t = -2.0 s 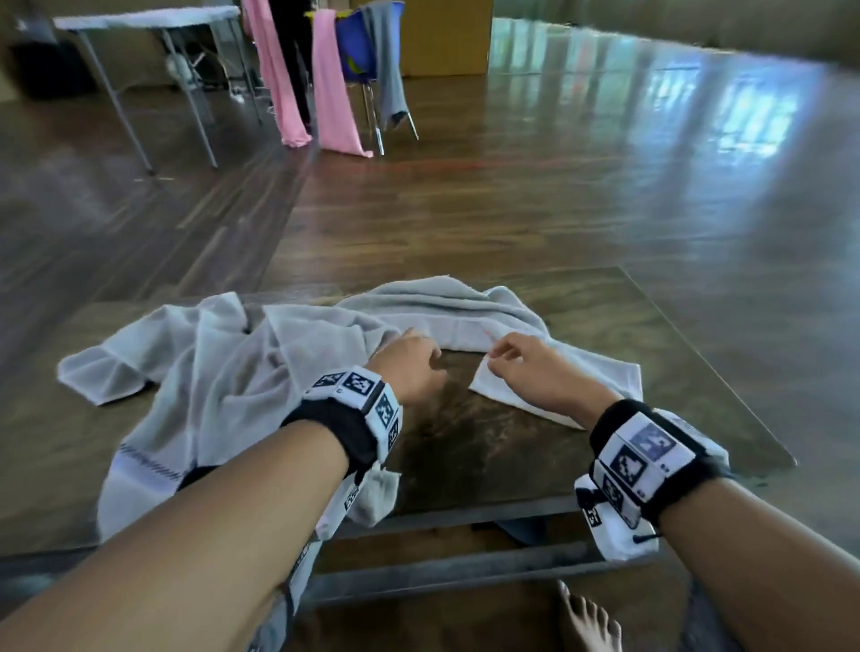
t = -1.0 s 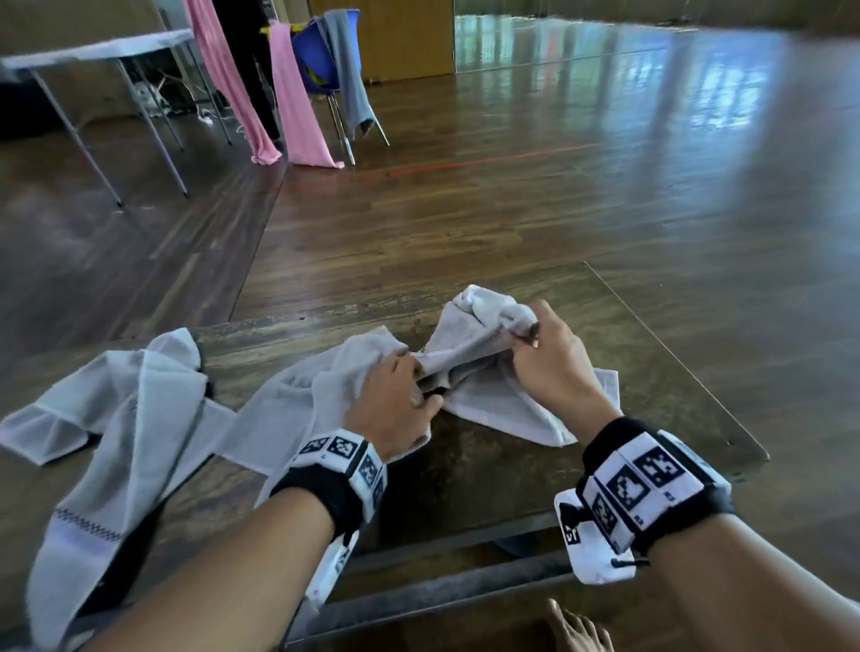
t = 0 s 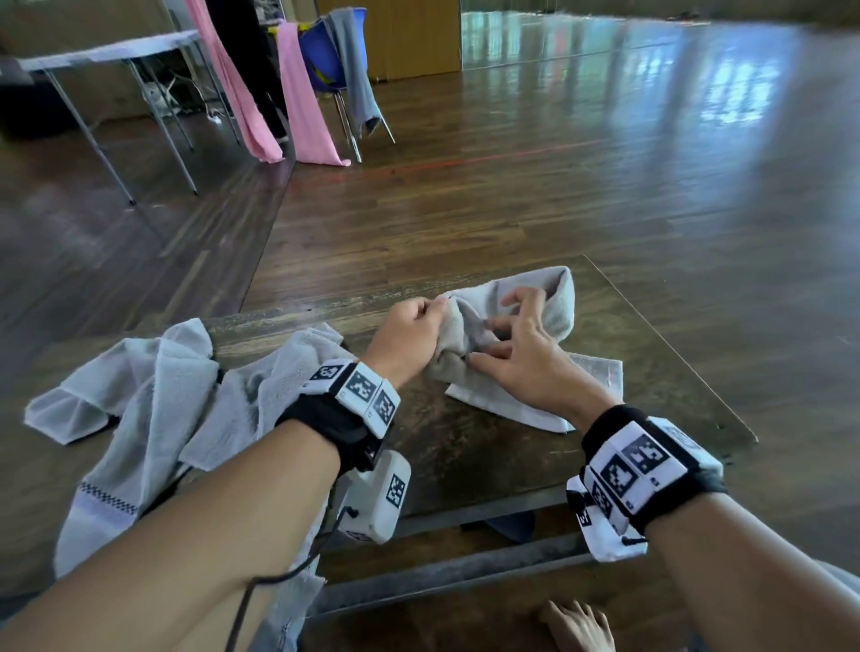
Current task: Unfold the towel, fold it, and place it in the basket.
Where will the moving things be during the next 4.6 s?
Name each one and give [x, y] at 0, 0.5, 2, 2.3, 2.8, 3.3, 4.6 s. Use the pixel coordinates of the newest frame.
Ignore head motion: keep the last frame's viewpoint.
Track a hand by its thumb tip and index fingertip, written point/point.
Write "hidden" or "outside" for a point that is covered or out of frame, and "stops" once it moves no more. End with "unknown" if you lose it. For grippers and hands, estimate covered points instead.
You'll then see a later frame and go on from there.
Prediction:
light grey towel with checkered stripe: [504, 343] [507, 371] [472, 423] [444, 287] [442, 229] [443, 290] [492, 411]
left hand: [447, 292]/[437, 329] [460, 341]/[440, 352] [467, 411]/[447, 414] [425, 270]/[421, 284] [371, 210]/[373, 228] [386, 320]/[382, 325] [365, 414]/[365, 419]
right hand: [469, 353]/[498, 304] [539, 313]/[537, 322] [497, 392]/[515, 410] [475, 252]/[480, 271] [530, 207]/[526, 206] [522, 290]/[534, 303] [625, 380]/[662, 412]

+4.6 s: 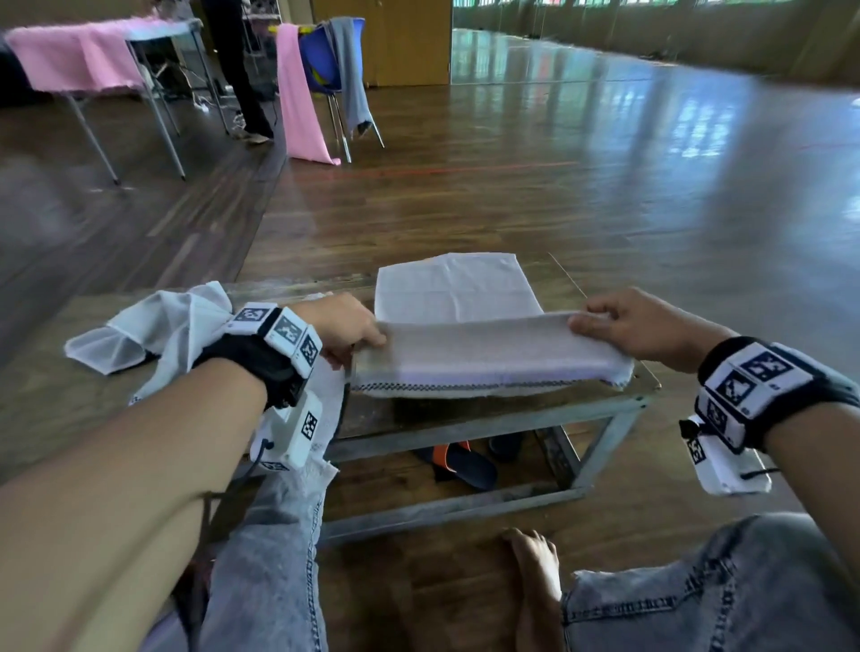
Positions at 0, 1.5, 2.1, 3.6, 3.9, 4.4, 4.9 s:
light grey towel with checkered stripe: [473, 333] [474, 338] [478, 330] [500, 336] [503, 340] [485, 333] [484, 325]
left hand: [377, 342]/[376, 349] [456, 278]/[459, 270] [479, 273]/[470, 273] [504, 261]/[497, 272] [512, 265]/[499, 281] [477, 287]/[471, 289] [408, 289]/[405, 289]
right hand: [563, 318]/[586, 340] [497, 275]/[500, 270] [482, 264]/[482, 265] [508, 267]/[507, 272] [508, 267]/[512, 271] [538, 251]/[534, 256] [578, 247]/[571, 252]

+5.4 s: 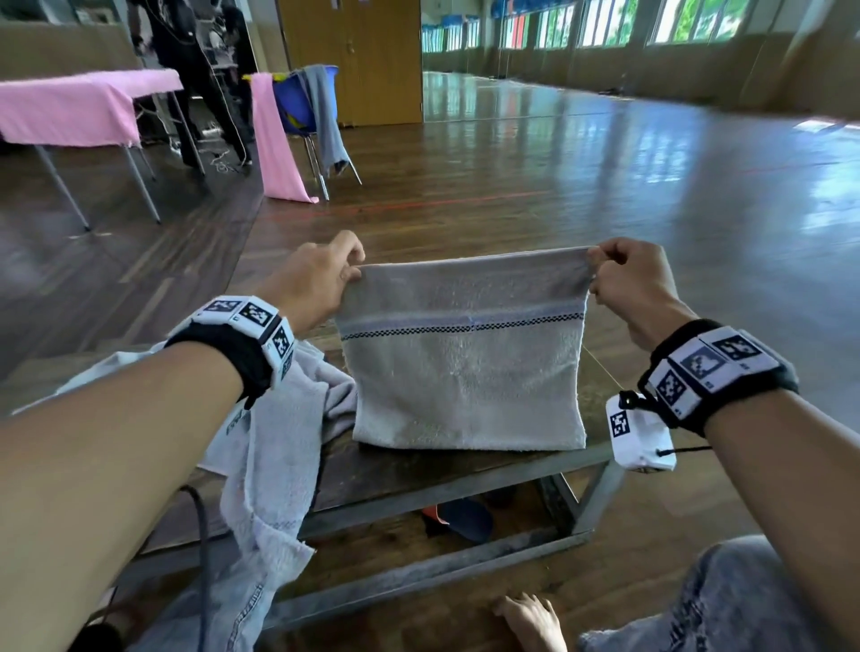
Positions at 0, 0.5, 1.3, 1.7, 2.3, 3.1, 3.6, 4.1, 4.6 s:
light grey towel with checkered stripe: [466, 352] [465, 340] [460, 392] [454, 402] [470, 404] [485, 401] [487, 406] stops
left hand: [358, 268]/[359, 263] [361, 245]/[356, 236] [353, 376]/[350, 388] [383, 380]/[385, 376] [508, 371]/[499, 371] [514, 361]/[510, 363] [517, 362]/[518, 365] [512, 363]/[512, 365] [532, 368]/[526, 370]
right hand: [587, 250]/[582, 258] [596, 232]/[592, 240] [583, 369]/[576, 377] [537, 374]/[535, 375] [503, 375]/[509, 368] [521, 363]/[519, 356] [532, 375]/[528, 362] stops

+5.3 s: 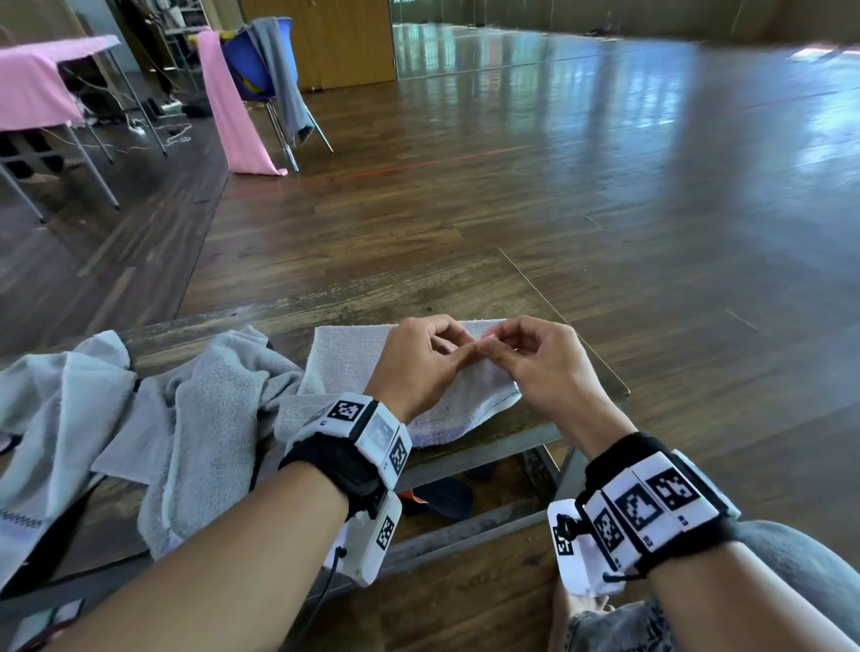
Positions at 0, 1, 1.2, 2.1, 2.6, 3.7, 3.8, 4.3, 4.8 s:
light grey towel with checkered stripe: [437, 390] [397, 377] [406, 376] [415, 378] [420, 388] [434, 344] [432, 344] [434, 345] [429, 357]
left hand: [492, 340]/[474, 349] [293, 386]/[290, 376] [293, 382]/[287, 363] [318, 342]/[309, 347] [329, 357]/[322, 350] [339, 363]/[329, 366] [343, 359]/[322, 386] [334, 360]/[323, 374] [406, 378]/[397, 383]
right hand: [477, 340]/[483, 341] [528, 325]/[522, 328] [544, 333]/[532, 336] [511, 320]/[510, 326] [499, 341]/[500, 338] [550, 347]/[539, 351] [542, 347]/[545, 360] [554, 356]/[567, 366] [475, 379]/[481, 387]

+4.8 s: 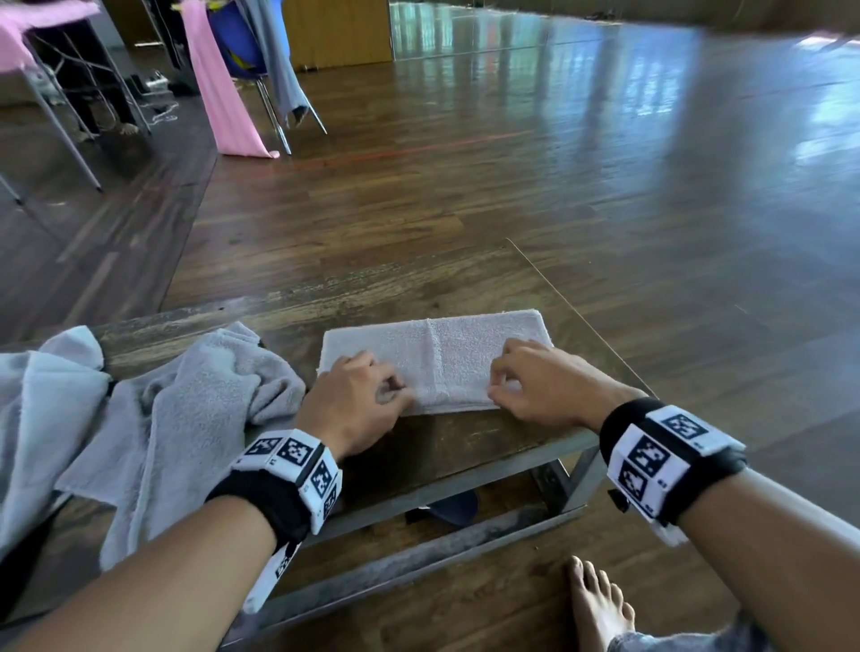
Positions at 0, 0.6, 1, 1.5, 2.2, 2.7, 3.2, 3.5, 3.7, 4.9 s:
light grey towel with checkered stripe: [438, 362] [437, 390] [440, 395] [435, 395] [431, 395] [435, 386] [436, 394] [428, 378] [426, 372] [447, 423]
left hand: [412, 386]/[402, 390] [445, 388]/[432, 348] [446, 390]/[434, 346] [422, 398]/[406, 350] [393, 406]/[368, 360] [408, 388]/[374, 376] [359, 444]/[388, 410] [383, 479]/[394, 414] [392, 399]/[394, 410] [391, 372]/[388, 370]
right hand: [489, 387]/[495, 396] [452, 394]/[436, 347] [456, 390]/[449, 344] [468, 379]/[490, 331] [483, 376]/[511, 330] [462, 401]/[464, 371] [507, 482]/[466, 404] [462, 392]/[462, 409] [475, 347]/[477, 384] [478, 354]/[490, 366]

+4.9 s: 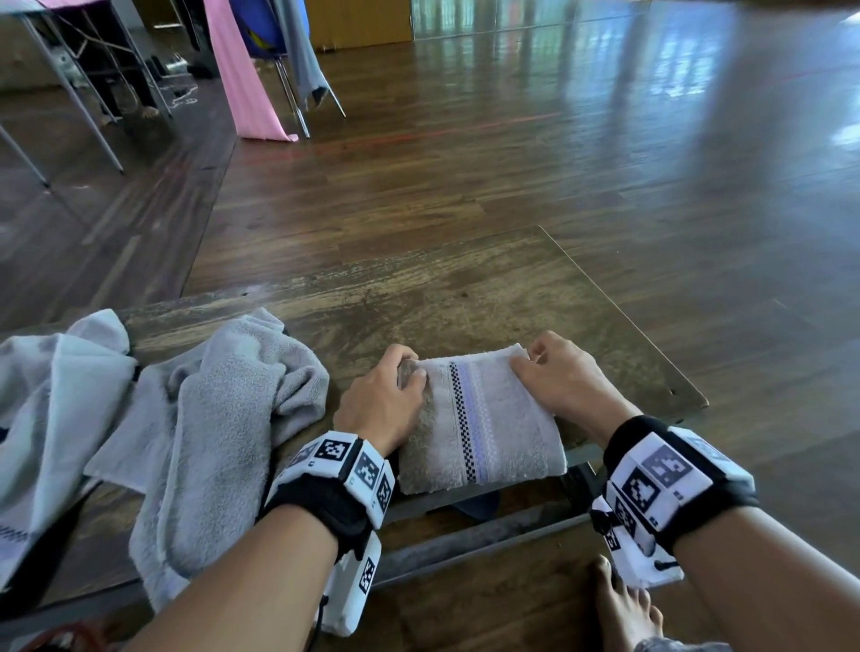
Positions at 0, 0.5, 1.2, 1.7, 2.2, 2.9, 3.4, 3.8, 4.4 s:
light grey towel with checkered stripe: [480, 419] [479, 418] [477, 402] [491, 395] [486, 398] [481, 402] [101, 488] outside outside
left hand: [421, 364]/[418, 362] [416, 355]/[410, 373] [446, 351]/[430, 352] [500, 391]/[491, 361] [487, 389]/[469, 346] [455, 378]/[431, 383] outside outside outside
right hand: [514, 348]/[526, 361] [513, 343]/[513, 351] [538, 351]/[551, 371] [517, 351]/[525, 331] [486, 374]/[496, 333] [492, 378]/[525, 337] [203, 413]/[244, 356] outside outside

